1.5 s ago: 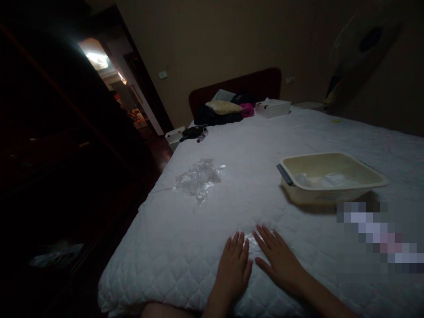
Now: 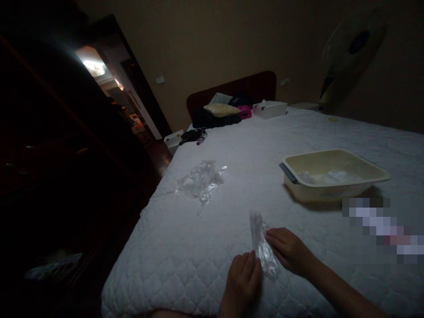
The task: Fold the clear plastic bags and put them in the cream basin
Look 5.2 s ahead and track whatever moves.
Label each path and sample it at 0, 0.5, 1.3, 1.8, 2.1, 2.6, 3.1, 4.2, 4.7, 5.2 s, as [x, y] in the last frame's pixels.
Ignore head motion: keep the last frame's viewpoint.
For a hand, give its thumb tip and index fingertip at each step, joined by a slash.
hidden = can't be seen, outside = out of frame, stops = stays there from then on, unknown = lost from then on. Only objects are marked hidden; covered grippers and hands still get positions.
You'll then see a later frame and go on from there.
clear plastic bag: [262, 245] [263, 249] [257, 232] [256, 232] [255, 233] [254, 231] [264, 242] [352, 160] [336, 177] [327, 185]
left hand: [255, 268]/[260, 260] [255, 252]/[259, 246] [249, 236]/[249, 231] [250, 236]/[244, 224] [249, 235]/[245, 223] [245, 238]/[244, 225] [254, 244]/[259, 238] [260, 237]/[261, 240] unknown
right hand: [275, 246]/[264, 239] [277, 247]/[263, 242] [265, 234]/[267, 231] [267, 236]/[265, 238] [267, 239]/[258, 232] [269, 243]/[257, 237] [275, 244]/[266, 237] [357, 156]/[358, 154] [342, 168]/[340, 171] [339, 182]/[335, 183]

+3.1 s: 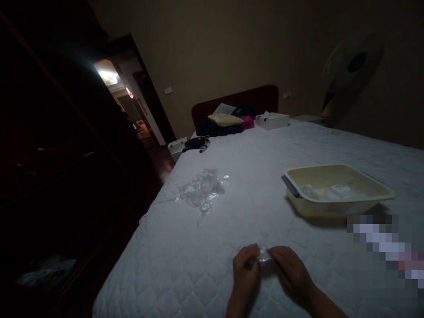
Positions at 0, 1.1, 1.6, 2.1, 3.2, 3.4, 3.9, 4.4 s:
clear plastic bag: [264, 258] [355, 176] [339, 192] [330, 200] hidden hidden hidden hidden
clear plastic bag: hidden hidden hidden hidden [200, 201] [200, 202] [219, 229] [248, 256]
left hand: [254, 260]/[260, 254] [261, 252]/[261, 256] unknown
right hand: [277, 261]/[267, 253] [359, 172]/[360, 171] [345, 183]/[344, 187] [343, 197]/[338, 198] [245, 242]/[242, 232] [245, 242]/[242, 232] [251, 246]/[249, 231] [254, 245]/[254, 244]

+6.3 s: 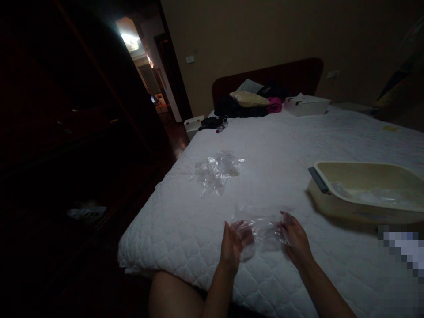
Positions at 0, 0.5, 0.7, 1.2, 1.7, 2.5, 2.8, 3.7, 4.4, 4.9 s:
clear plastic bag: [262, 233] [271, 256] [279, 282] [275, 291] [285, 279] [276, 236] [278, 243] [280, 233] [279, 239] [277, 232]
left hand: [232, 222]/[243, 224] [242, 236]/[250, 234] [248, 241]/[254, 246] [259, 255]/[263, 246] [255, 243]/[257, 240] [242, 224]/[241, 218] [258, 239]/[252, 215] [246, 232]/[251, 220] [243, 244]/[251, 243] [239, 244]/[249, 234]
right hand: [284, 216]/[280, 213] [298, 215]/[292, 210] [271, 227]/[266, 218] [271, 242]/[267, 238] [302, 237]/[300, 241] [274, 203]/[273, 196] [266, 220]/[262, 205] [260, 253]/[253, 243] [261, 268]/[252, 264] [260, 246]/[257, 247]

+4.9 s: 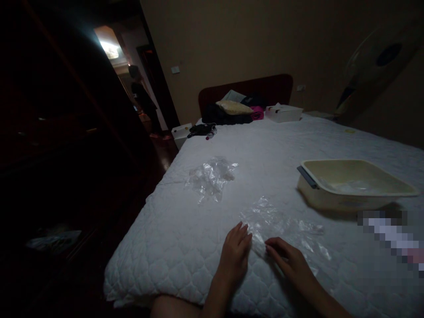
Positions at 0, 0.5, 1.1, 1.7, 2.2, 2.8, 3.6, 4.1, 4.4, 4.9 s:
clear plastic bag: [282, 231] [279, 230] [278, 230] [282, 235] [285, 240] [289, 240] [290, 240] [287, 242] [289, 245] [292, 243]
left hand: [246, 248]/[255, 237] [253, 247]/[257, 237] [254, 253]/[259, 244] [269, 266]/[270, 256] [267, 266]/[272, 256] [269, 265]/[274, 258] [273, 268]/[278, 261] [272, 267]/[276, 262] [278, 271]/[283, 264] [290, 285]/[293, 275]
right hand: [268, 247]/[265, 249] [268, 240]/[266, 239] [269, 240]/[267, 243] [289, 267]/[279, 262] [293, 280]/[279, 277] [299, 288]/[281, 277] [298, 253]/[298, 243] [296, 253]/[291, 251] [321, 279]/[306, 268] [317, 278]/[302, 268]

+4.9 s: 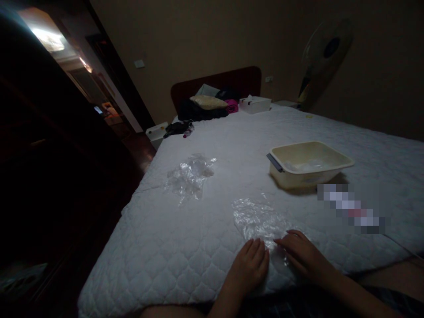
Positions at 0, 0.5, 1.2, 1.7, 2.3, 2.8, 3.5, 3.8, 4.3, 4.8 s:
clear plastic bag: [265, 224] [261, 224] [261, 226] [259, 227] [257, 224] [256, 223] [257, 222] [256, 223] [258, 221] [260, 224]
left hand: [266, 262]/[268, 253] [265, 262]/[267, 253] [262, 260]/[268, 253] [273, 257]/[267, 238] [273, 258]/[263, 240] [273, 260]/[269, 244] [269, 258]/[270, 249] [269, 258]/[269, 249] [270, 258]/[272, 249] [233, 222]/[234, 215]
right hand: [285, 250]/[274, 244] [272, 236]/[273, 238] [296, 237]/[288, 233] [303, 256]/[287, 256] [280, 247]/[277, 247] [271, 240]/[274, 241] [291, 249]/[283, 243] [285, 241]/[280, 239] [277, 236]/[272, 232] [283, 219]/[282, 218]

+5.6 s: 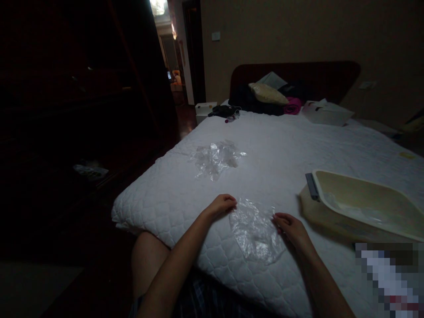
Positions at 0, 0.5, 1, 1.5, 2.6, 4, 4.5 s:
left hand: [238, 203]/[237, 203] [239, 206]/[237, 205] [239, 210]/[238, 203] [235, 202]/[232, 202] [235, 216]/[235, 213] [238, 225]/[233, 226] [245, 218]/[242, 214]
right hand: [273, 217]/[274, 216] [272, 217]/[274, 217] [271, 217]/[273, 214] [271, 219]/[275, 222] [273, 224]/[275, 224] [272, 235]/[270, 217] [277, 236]/[275, 221]

